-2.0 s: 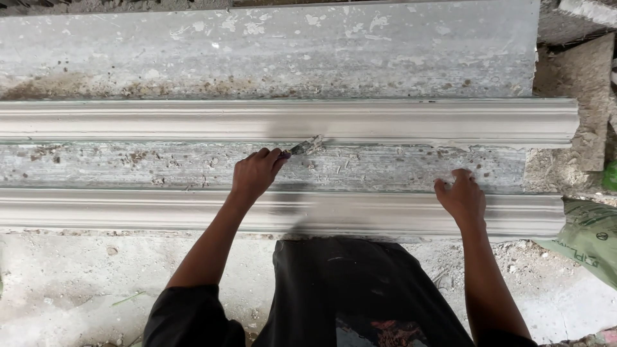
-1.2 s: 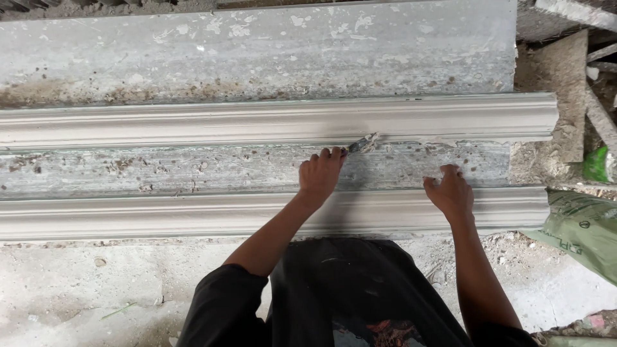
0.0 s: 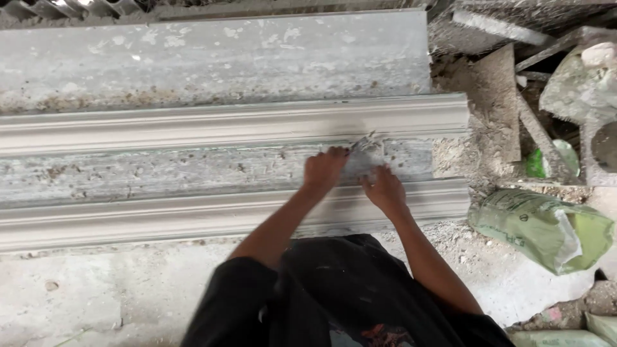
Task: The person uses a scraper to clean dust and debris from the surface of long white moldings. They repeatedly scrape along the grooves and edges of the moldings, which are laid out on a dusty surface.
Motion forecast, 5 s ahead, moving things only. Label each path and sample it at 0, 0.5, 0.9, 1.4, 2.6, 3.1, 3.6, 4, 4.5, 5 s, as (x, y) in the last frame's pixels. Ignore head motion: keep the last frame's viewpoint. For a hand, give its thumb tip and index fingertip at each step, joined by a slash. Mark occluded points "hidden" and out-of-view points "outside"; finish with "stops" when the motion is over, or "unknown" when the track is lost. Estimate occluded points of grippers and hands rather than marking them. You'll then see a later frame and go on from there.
metal scraper with purple handle: (355, 147) (340, 143) (385, 144) (377, 150) (438, 152) (437, 152) (471, 158) (473, 156) (447, 148) (457, 151)
left hand: (346, 157)/(338, 155) (333, 152)/(323, 148) (378, 154)/(367, 151) (371, 160)/(358, 158) (419, 164)/(418, 154) (415, 165)/(415, 155) (460, 171)/(456, 163) (457, 167)/(452, 163) (427, 167)/(431, 154) (437, 165)/(436, 157)
right hand: (362, 179)/(375, 171) (439, 172)/(463, 162) (439, 172)/(462, 169) (441, 172)/(461, 163) (439, 183)/(456, 172) (502, 176)/(514, 169) (479, 194)/(486, 185) (480, 198)/(486, 191) (488, 199)/(492, 193) (482, 197)/(486, 192)

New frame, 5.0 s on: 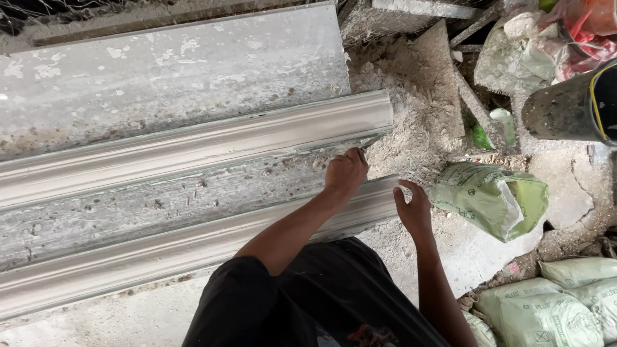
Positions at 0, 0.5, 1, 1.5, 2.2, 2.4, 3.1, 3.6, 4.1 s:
metal scraper with purple handle: (366, 146) (374, 141) (392, 105) (352, 84) (337, 77) (343, 63) (354, 8) (344, 54) (332, 104)
left hand: (351, 162)/(348, 154) (358, 162)/(359, 152) (380, 107)/(377, 107) (333, 90)/(333, 83) (329, 78)/(316, 59) (339, 65)/(324, 67) (344, 44)/(343, 35) (359, 73)/(359, 67) (316, 128)/(322, 104)
right hand: (396, 188)/(401, 181) (389, 188)/(393, 181) (405, 201)/(409, 193) (398, 201)/(402, 193) (386, 195)/(390, 186) (383, 200)/(387, 189) (382, 197)/(387, 186) (383, 196)/(387, 185) (378, 196)/(381, 185)

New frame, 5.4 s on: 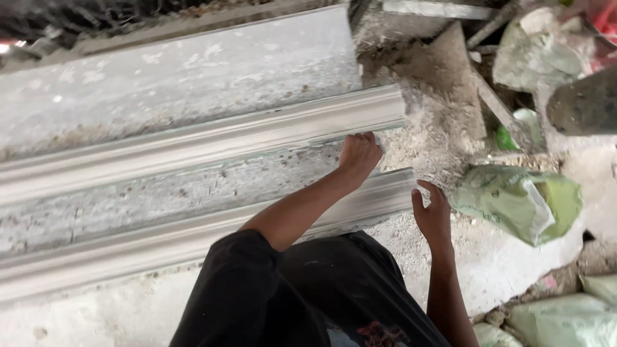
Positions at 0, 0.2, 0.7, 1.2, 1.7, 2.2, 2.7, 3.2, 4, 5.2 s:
metal scraper with purple handle: (356, 156) (359, 164) (227, 302) outside outside outside outside outside outside outside
left hand: (357, 156)/(362, 153) (342, 182)/(345, 163) (253, 331)/(237, 316) outside outside outside outside outside outside outside
right hand: (414, 192)/(419, 183) (402, 185)/(405, 174) (326, 221)/(322, 211) outside outside outside outside outside outside outside

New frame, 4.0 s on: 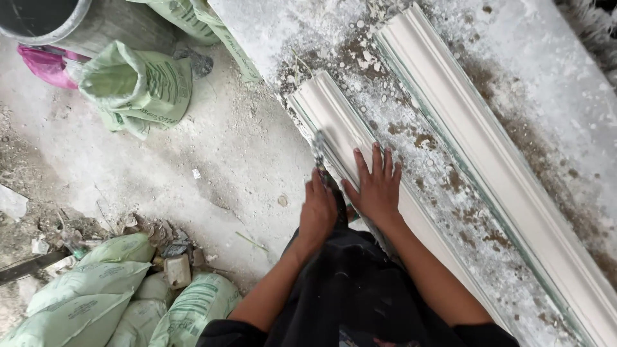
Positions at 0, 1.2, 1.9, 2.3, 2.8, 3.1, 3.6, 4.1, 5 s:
metal scraper with purple handle: (319, 160) (317, 153) (248, 111) (263, 130) (319, 184) (281, 130) (349, 238) (315, 181) (330, 198)
left hand: (331, 194)/(314, 170) (330, 181)/(314, 162) (231, 135)/(238, 117) (244, 132)/(257, 122) (294, 181)/(306, 184) (255, 125)/(268, 129) (330, 236)/(346, 243) (286, 172)/(300, 176) (307, 198)/(318, 195)
right hand: (344, 183)/(358, 151) (343, 182)/(357, 150) (343, 207)/(370, 193) (339, 265)/(361, 269) (332, 266)/(347, 269) (332, 277)/(347, 278) (323, 291)/(336, 292) (327, 325)/(335, 323) outside

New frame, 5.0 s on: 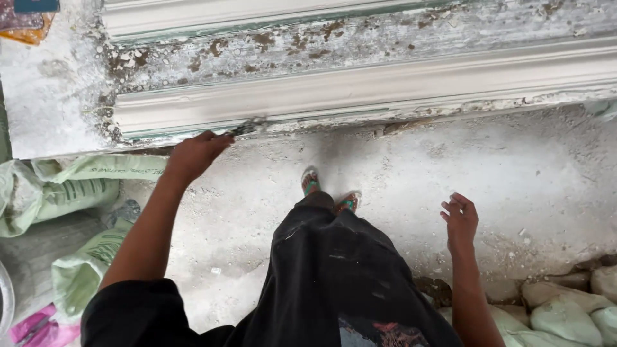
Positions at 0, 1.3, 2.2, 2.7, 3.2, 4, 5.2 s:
metal scraper with purple handle: (239, 131) (449, 123) (509, 114) (360, 131) (535, 115) outside outside
left hand: (226, 147)/(233, 140) (441, 135)/(443, 133) (488, 129)/(499, 124) (353, 149)/(353, 142) (514, 125)/(525, 119) (616, 109)/outside outside
right hand: (451, 202)/(453, 195) (459, 218)/(460, 211) (555, 173)/(551, 165) (555, 186)/(549, 182) (608, 187)/(602, 181) outside outside

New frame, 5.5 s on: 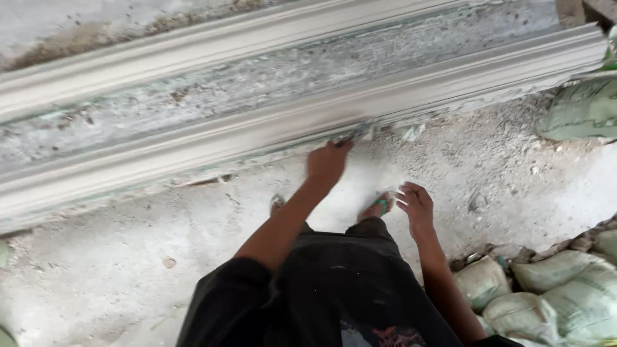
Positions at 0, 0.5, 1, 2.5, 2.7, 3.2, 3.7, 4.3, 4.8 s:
metal scraper with purple handle: (351, 137) (324, 148) (432, 133) (460, 120) (530, 109) (527, 108) (535, 110) (564, 37) (530, 43)
left hand: (343, 151)/(351, 142) (324, 164)/(321, 158) (422, 148)/(429, 141) (459, 135)/(455, 132) (517, 123)/(527, 114) (520, 122)/(525, 115) (527, 123)/(534, 117) (546, 46)/(554, 36) (522, 52)/(513, 51)
right hand: (407, 192)/(406, 187) (489, 186)/(485, 180) (468, 164)/(464, 159) (579, 140)/(572, 138) (584, 132)/(575, 129) (585, 148)/(577, 145) (613, 167)/(603, 164) outside outside

